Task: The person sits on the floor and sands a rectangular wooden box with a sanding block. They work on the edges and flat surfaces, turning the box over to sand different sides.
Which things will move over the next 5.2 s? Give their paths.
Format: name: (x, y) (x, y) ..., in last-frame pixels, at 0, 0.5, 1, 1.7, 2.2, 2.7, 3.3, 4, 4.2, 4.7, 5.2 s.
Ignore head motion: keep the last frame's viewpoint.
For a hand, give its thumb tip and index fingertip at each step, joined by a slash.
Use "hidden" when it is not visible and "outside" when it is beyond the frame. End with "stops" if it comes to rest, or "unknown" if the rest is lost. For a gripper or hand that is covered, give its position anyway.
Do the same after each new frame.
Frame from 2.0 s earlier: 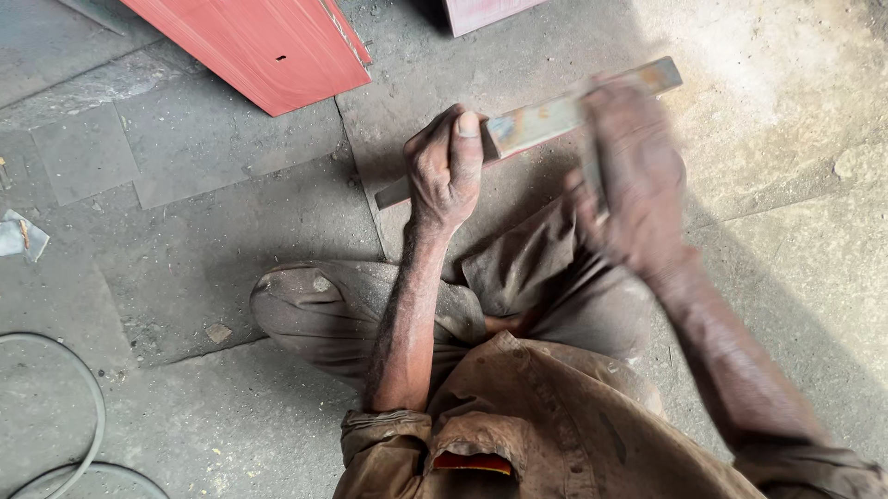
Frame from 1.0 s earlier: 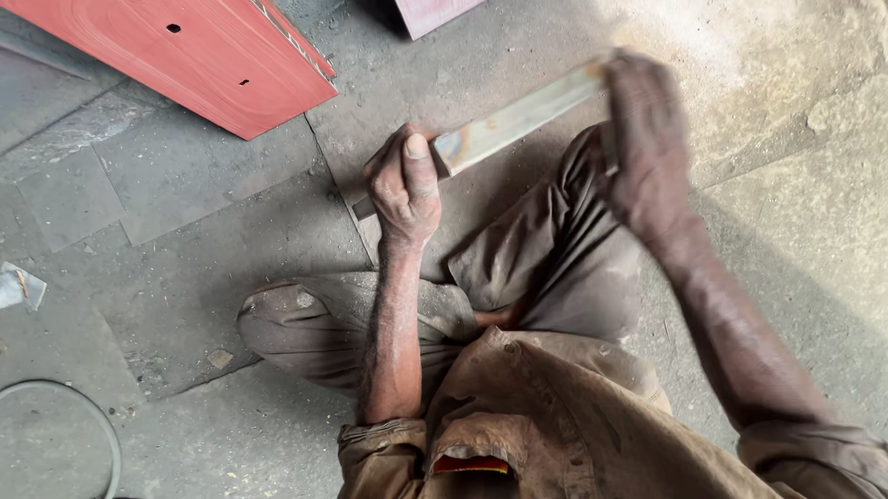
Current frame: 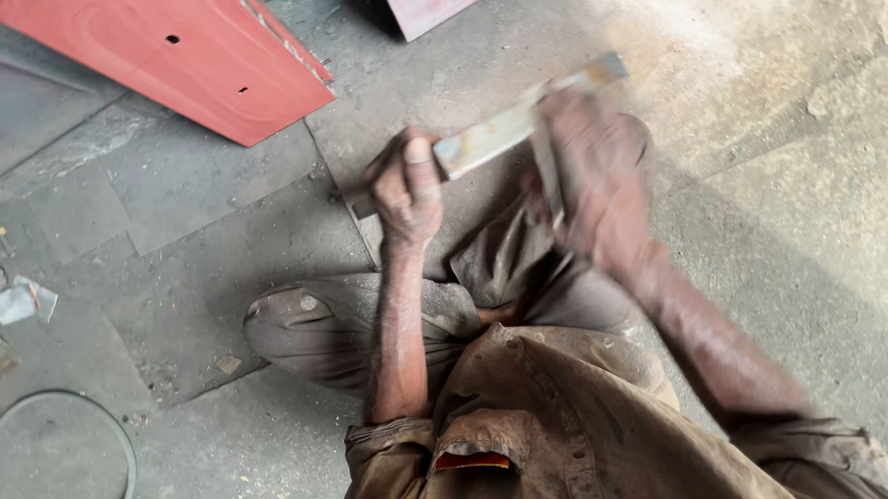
shallow rectangular box with red face: (494, 137) (528, 125) (490, 132) (470, 99) (477, 103) (482, 116) (482, 127) (451, 133) (429, 131) (370, 160) (382, 141)
folded sandpaper piece: (558, 152) (486, 184) (603, 97) (514, 91) (524, 82) (596, 79) (604, 91) (564, 98) (547, 91) (419, 127) (436, 82)
left hand: (413, 141)/(438, 150) (454, 138)/(460, 146) (433, 124)/(451, 127) (413, 70)/(427, 96) (418, 66)/(434, 90) (392, 95)/(413, 115) (394, 114)/(417, 125) (317, 136)/(349, 128) (288, 156)/(318, 142) (293, 151)/(290, 121) (316, 122)/(330, 138)
right hand: (532, 170)/(550, 103) (509, 203)/(509, 149) (538, 138)/(558, 73) (505, 123)/(555, 36) (508, 166)/(538, 83) (549, 113)/(576, 36) (552, 126)/(570, 61) (554, 124)/(561, 78) (524, 109)/(538, 50) (411, 138)/(406, 70) (422, 142)/(411, 85)

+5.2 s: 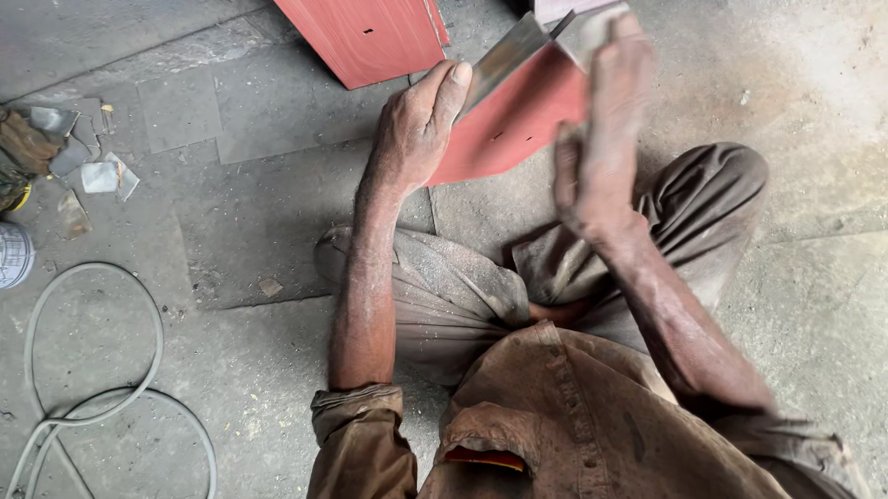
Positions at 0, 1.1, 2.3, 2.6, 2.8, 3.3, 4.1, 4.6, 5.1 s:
shallow rectangular box with red face: (508, 111) (464, 136) (486, 138) (487, 139) (498, 135) (506, 138) (497, 137) (490, 134) (485, 136)
folded sandpaper piece: (594, 62) (496, 69) (525, 145) (600, 141) (557, 156) (572, 160) (607, 134) (571, 144) (584, 146)
left hand: (457, 74)/(456, 96) (436, 84)/(442, 97) (434, 120)/(425, 104) (409, 125)/(406, 104) (405, 131)/(402, 112) (411, 135)/(405, 119) (416, 125)/(412, 113) (395, 128)/(394, 112) (378, 118)/(379, 106)
right hand: (553, 120)/(570, 58) (459, 158)/(467, 77) (531, 182)/(534, 124) (573, 152)/(580, 98) (564, 170)/(573, 118) (582, 175)/(605, 128) (567, 157)/(579, 100) (581, 168)/(598, 122) (559, 158)/(572, 108)

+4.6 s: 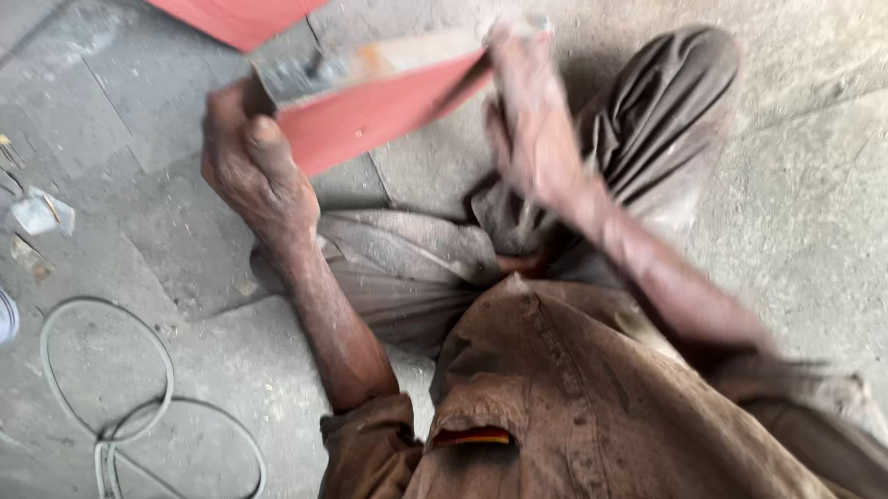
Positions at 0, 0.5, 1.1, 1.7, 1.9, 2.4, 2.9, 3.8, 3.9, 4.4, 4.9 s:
shallow rectangular box with red face: (388, 100) (386, 103) (382, 105) (384, 102) (382, 104) (359, 88) (366, 91) (345, 90) (342, 93) (331, 105) (337, 104)
folded sandpaper piece: (505, 69) (520, 69) (515, 87) (516, 97) (513, 96) (410, 109) (433, 100) (417, 97) (442, 84) (346, 99) (339, 112)
left hand: (258, 138)/(268, 101) (230, 133)/(248, 97) (218, 131)/(239, 104) (225, 130)/(242, 92) (232, 125)/(245, 88) (285, 82)/(282, 62) (280, 81)/(278, 63) (276, 70)/(267, 18) (277, 58)/(276, 29) (282, 46)/(288, 39) (319, 58)/(304, 39)
right hand: (524, 94)/(530, 36) (496, 89)/(494, 25) (502, 111)/(501, 46) (519, 110)/(537, 37) (503, 112)/(517, 44) (441, 130)/(429, 40) (438, 120)/(424, 38) (435, 132)/(396, 37) (463, 122)/(418, 28) (388, 133)/(324, 51) (396, 158)/(342, 72)

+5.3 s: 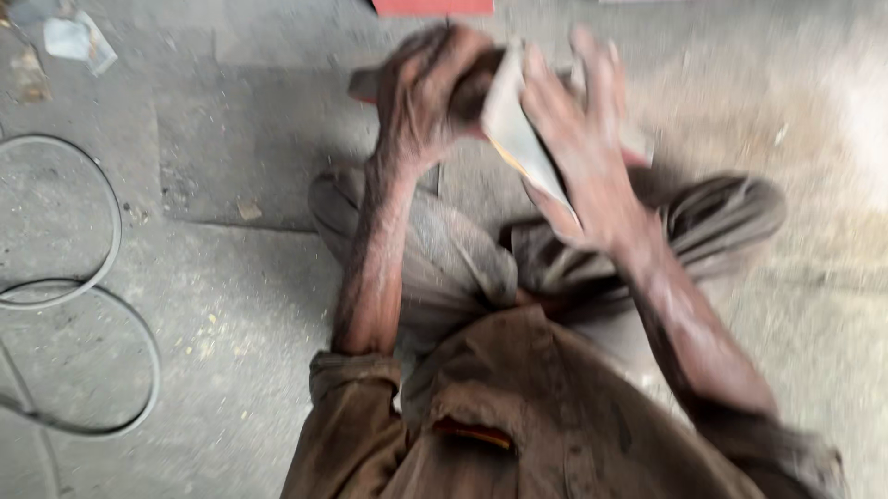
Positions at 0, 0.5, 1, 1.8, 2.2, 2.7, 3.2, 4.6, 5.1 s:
shallow rectangular box with red face: (493, 111) (503, 112) (523, 123) (512, 114) (503, 115) (518, 110) (524, 86) (512, 105) (514, 124)
folded sandpaper piece: (520, 128) (613, 137) (604, 175) (520, 149) (580, 144) (634, 138) (555, 88) (609, 112) (606, 137)
left hand: (504, 84)/(492, 56) (455, 88)/(457, 52) (424, 110)/(426, 83) (435, 104)/(435, 76) (434, 96)/(438, 67) (415, 76)/(418, 64) (455, 34)/(462, 38) (417, 54)/(432, 63) (391, 78)/(400, 90)
right hand: (531, 187)/(528, 99) (601, 187)/(621, 109) (586, 183)/(611, 135) (532, 165)/(549, 104) (567, 169)/(572, 100) (591, 146)/(637, 96) (500, 119)/(561, 47) (562, 126)/(603, 69) (603, 152)/(636, 103)

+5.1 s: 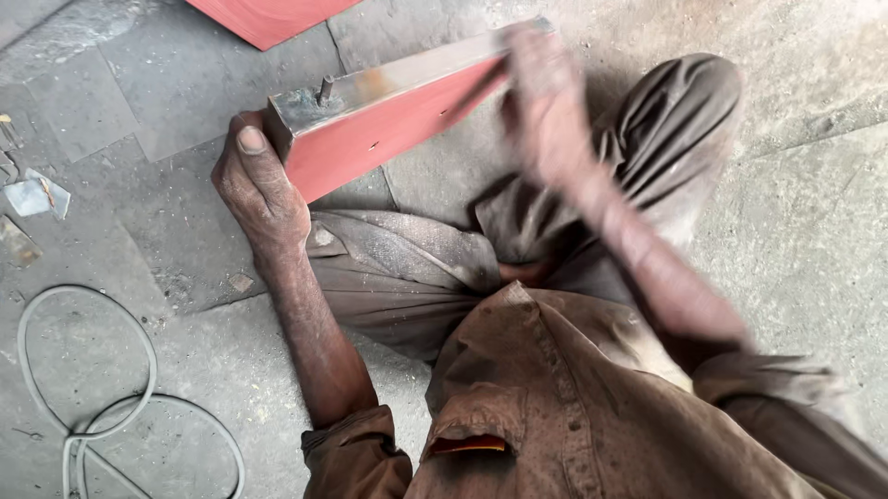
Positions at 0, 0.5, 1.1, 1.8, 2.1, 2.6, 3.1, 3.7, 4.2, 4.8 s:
shallow rectangular box with red face: (402, 118) (397, 123) (462, 60) (487, 90) (386, 133) (384, 156) (397, 163) (395, 168) (394, 165) (387, 173)
folded sandpaper piece: (519, 76) (576, 61) outside outside (621, 42) (539, 114) (451, 203) (491, 166) (515, 127) (444, 203)
left hand: (246, 138)/(278, 134) (231, 150)/(267, 145) (319, 140)/(310, 119) (414, 80)/(325, 48) (287, 113)/(231, 89) (299, 179)/(276, 156) (296, 189)/(298, 171) (286, 185)/(290, 170) (291, 184)/(293, 172) (288, 193)/(286, 182)
right hand: (525, 92)/(532, 29) (556, 42)/(564, 10) outside (537, 4)/outside (634, 57)/outside (553, 124)/(540, 86) (481, 209)/(458, 176) (490, 201)/(477, 166) (503, 169)/(492, 130) (473, 205)/(449, 179)

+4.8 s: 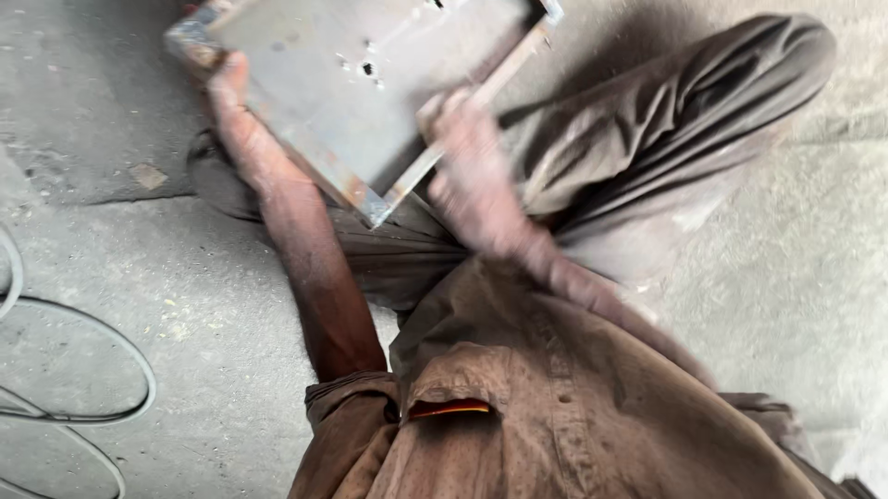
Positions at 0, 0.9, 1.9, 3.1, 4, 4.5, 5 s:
shallow rectangular box with red face: (377, 72) (365, 77) hidden hidden (489, 12) (511, 21) (480, 20)
folded sandpaper piece: (441, 128) (415, 154) (505, 119) (453, 186) (442, 176) (415, 101) (444, 209)
right hand: (474, 137)/(456, 99) (424, 160)/(440, 106) (482, 143)/(469, 100) (479, 224)/(461, 168) (445, 212)/(438, 100) (431, 194)/(441, 93) (420, 200)/(423, 117)

